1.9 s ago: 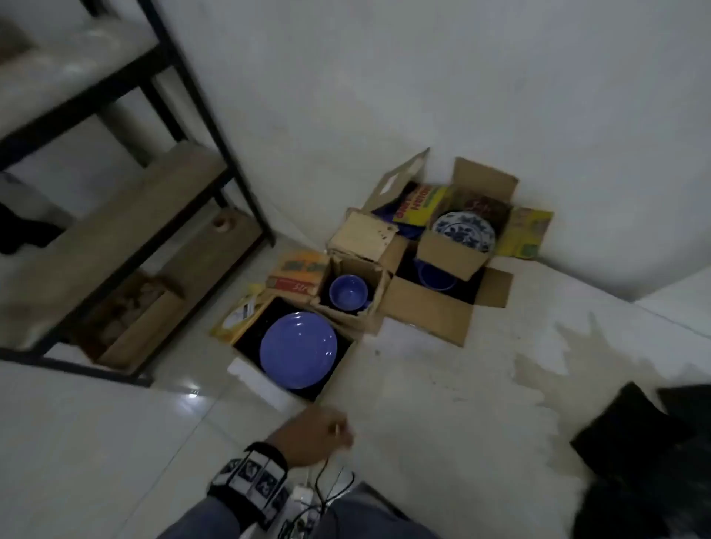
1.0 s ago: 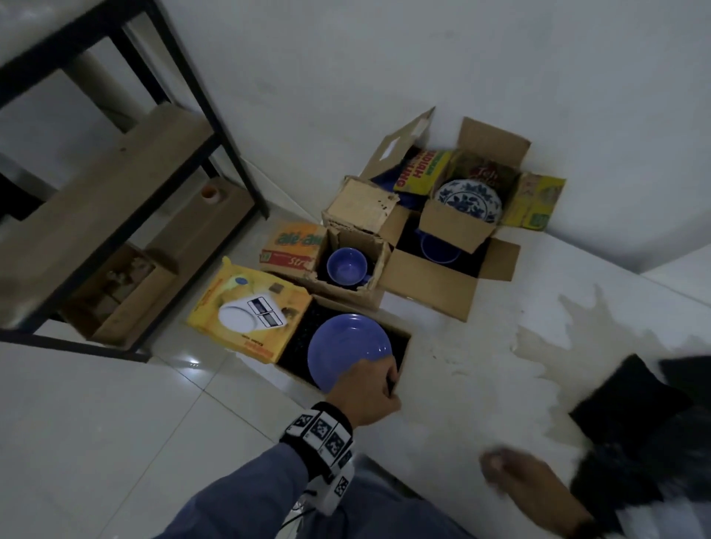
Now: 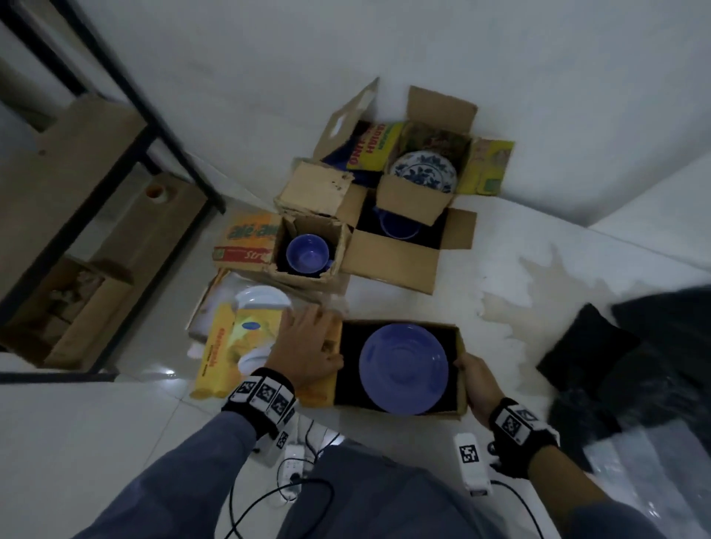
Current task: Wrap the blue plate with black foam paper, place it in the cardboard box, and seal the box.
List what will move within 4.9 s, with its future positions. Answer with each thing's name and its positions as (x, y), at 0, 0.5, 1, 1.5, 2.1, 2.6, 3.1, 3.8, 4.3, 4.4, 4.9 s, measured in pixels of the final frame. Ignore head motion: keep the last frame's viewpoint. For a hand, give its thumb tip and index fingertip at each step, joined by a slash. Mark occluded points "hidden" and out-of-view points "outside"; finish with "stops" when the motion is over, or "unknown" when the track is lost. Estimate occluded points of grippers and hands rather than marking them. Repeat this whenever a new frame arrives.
cardboard box with yellow-lined lid: (383, 368) (521, 383) (597, 362) (543, 314) stops
blue plate: (403, 368) (510, 386) (551, 367) (596, 346) stops
black foam sheet: (580, 356) (580, 356) (580, 356) (580, 356) (580, 356) (578, 362) (588, 361) (534, 342) (508, 338) stops
left hand: (339, 361)/(334, 324) (443, 338)/(447, 334) (547, 417)/(553, 336) (568, 395)/(588, 319) (591, 369)/(606, 325) (581, 384)/(609, 393) (596, 397)/(622, 401) (617, 341)/(628, 334) (523, 324)/(511, 288) (520, 336)/(511, 291) (503, 332)/(504, 288)
right hand: (455, 362)/(444, 372) (553, 380)/(555, 388) (584, 373)/(586, 362) (640, 366)/(633, 355) outside (691, 421)/outside outside (690, 392)/(694, 375) (634, 385)/(644, 362) (640, 380)/(667, 359) (686, 383)/outside

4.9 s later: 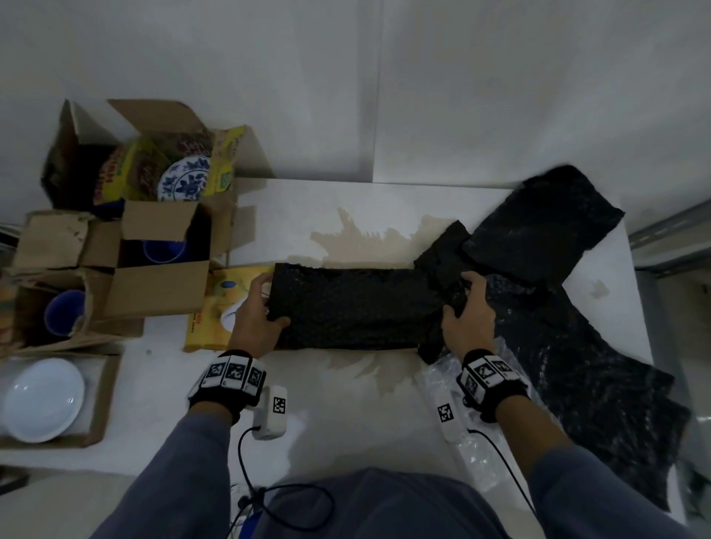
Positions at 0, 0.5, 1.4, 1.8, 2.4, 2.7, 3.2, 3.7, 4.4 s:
black foam sheet: (358, 307) (365, 308) (365, 310) (357, 305) (360, 310) (360, 305) (346, 252) (360, 277) (352, 245)
left hand: (287, 320)/(275, 276) (330, 324)/(338, 288) (329, 333)/(333, 279) (317, 342)/(332, 289) (307, 341)/(331, 308) (316, 329)/(324, 304) (316, 281)/(302, 283) (326, 286)/(298, 252) (320, 255)/(301, 278)
right hand: (451, 306)/(464, 274) (405, 319)/(401, 286) (399, 338)/(392, 280) (363, 309)/(378, 291) (397, 315)/(385, 279) (383, 286)/(381, 279) (390, 282)/(394, 275) (385, 266)/(389, 260) (369, 253)/(379, 215)

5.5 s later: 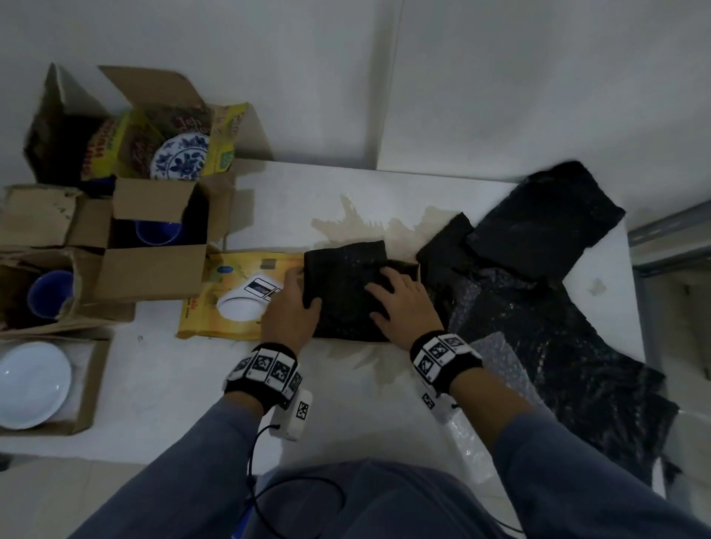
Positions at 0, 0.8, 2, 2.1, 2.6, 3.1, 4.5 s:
black foam sheet: (348, 289) (356, 293) (367, 299) stops
left hand: (318, 299)/(304, 272) (319, 305)/(312, 265) (335, 332)/(346, 263) (336, 330)/(346, 262) (347, 318)/(350, 262) (346, 322)/(360, 266) (326, 324)/(346, 265)
right hand: (373, 314)/(370, 288) (395, 293)/(407, 261) (405, 330)/(401, 267) (406, 329)/(401, 267) (377, 302)/(401, 273) (376, 300)/(388, 261) (404, 328)/(403, 268)

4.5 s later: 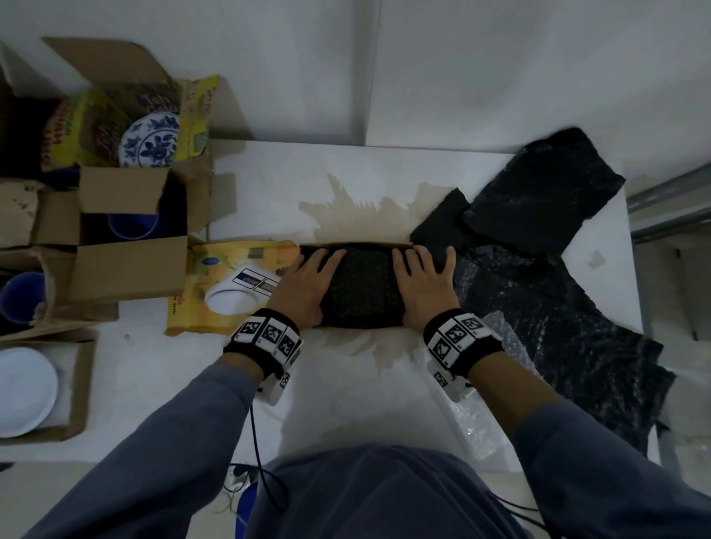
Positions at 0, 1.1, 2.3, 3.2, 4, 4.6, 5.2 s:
cardboard box with yellow-lined lid: (235, 287) (324, 285) (306, 326) (342, 304) (298, 298) (335, 305) (355, 302)
black foam sheet: (363, 287) (355, 287) (333, 321) (365, 315) (359, 304) (347, 305) hidden
left hand: (320, 313)/(338, 251) (267, 333)/(290, 238) (278, 372)/(289, 312) (288, 405)/(286, 382) (209, 332)/(202, 324) (287, 354)/(276, 226) (337, 351)/(369, 259)
right hand: (401, 313)/(398, 251) (380, 326)/(397, 309) (362, 356)/(364, 330) (199, 387)/(226, 340) (255, 327)/(268, 329) (278, 342)/(279, 334) (378, 330)/(404, 309)

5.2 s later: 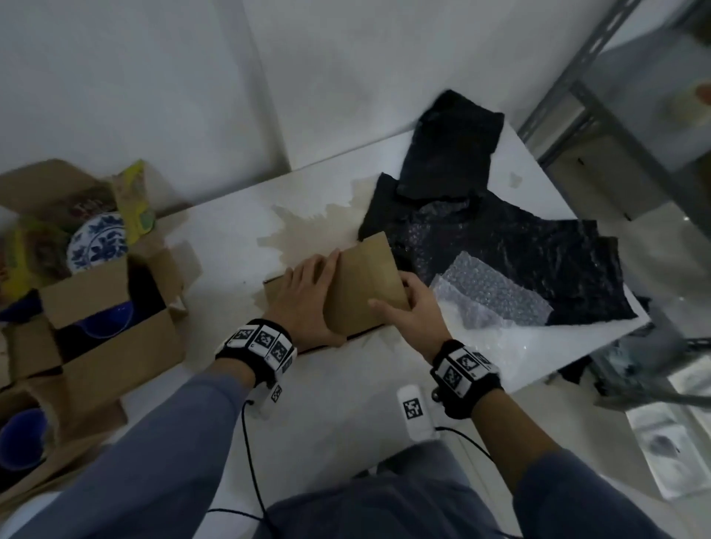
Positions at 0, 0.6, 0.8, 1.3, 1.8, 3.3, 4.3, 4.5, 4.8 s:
cardboard box with yellow-lined lid: (342, 292) (339, 299) (339, 298) (343, 336) (344, 371) (342, 371) (342, 374) stops
left hand: (347, 342)/(337, 251) (352, 341)/(341, 264) (355, 339)/(339, 265) (327, 306)/(310, 305) (313, 344)/(305, 329) (311, 343)/(298, 292) (313, 347)/(307, 298) stops
right hand: (371, 302)/(384, 277) (386, 302)/(393, 294) (389, 299)/(396, 290) (377, 300)/(404, 288) (364, 320)/(388, 308) (351, 322)/(379, 287) (354, 329)/(375, 299) stops

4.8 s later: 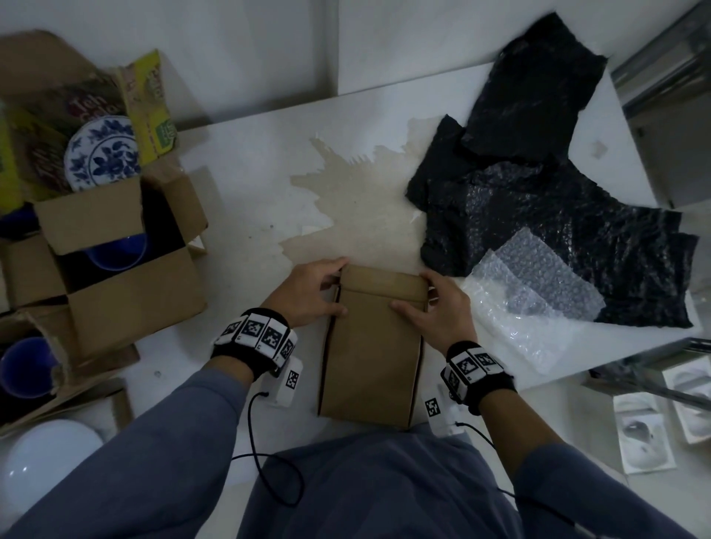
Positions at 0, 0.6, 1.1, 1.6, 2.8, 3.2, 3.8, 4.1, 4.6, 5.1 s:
cardboard box with yellow-lined lid: (373, 347) (374, 356) (374, 360) (375, 362) (370, 385) (368, 381) (312, 281) (330, 279) (326, 278) (347, 127)
left hand: (346, 314)/(345, 258) (346, 324)/(346, 268) (345, 330)/(342, 272) (346, 333)/(342, 276) (334, 333)/(328, 318) (339, 350)/(324, 321) (353, 328)/(342, 231) (353, 331)/(345, 241) (338, 331)/(333, 255) (320, 185)/(346, 155)
right hand: (394, 301)/(420, 271) (393, 310)/(416, 280) (392, 315)/(413, 285) (392, 317)/(413, 287) (393, 323)/(401, 314) (391, 320)/(399, 310) (369, 285)/(387, 280) (363, 315)/(353, 219) (371, 319)/(349, 223) (409, 152)/(404, 113)

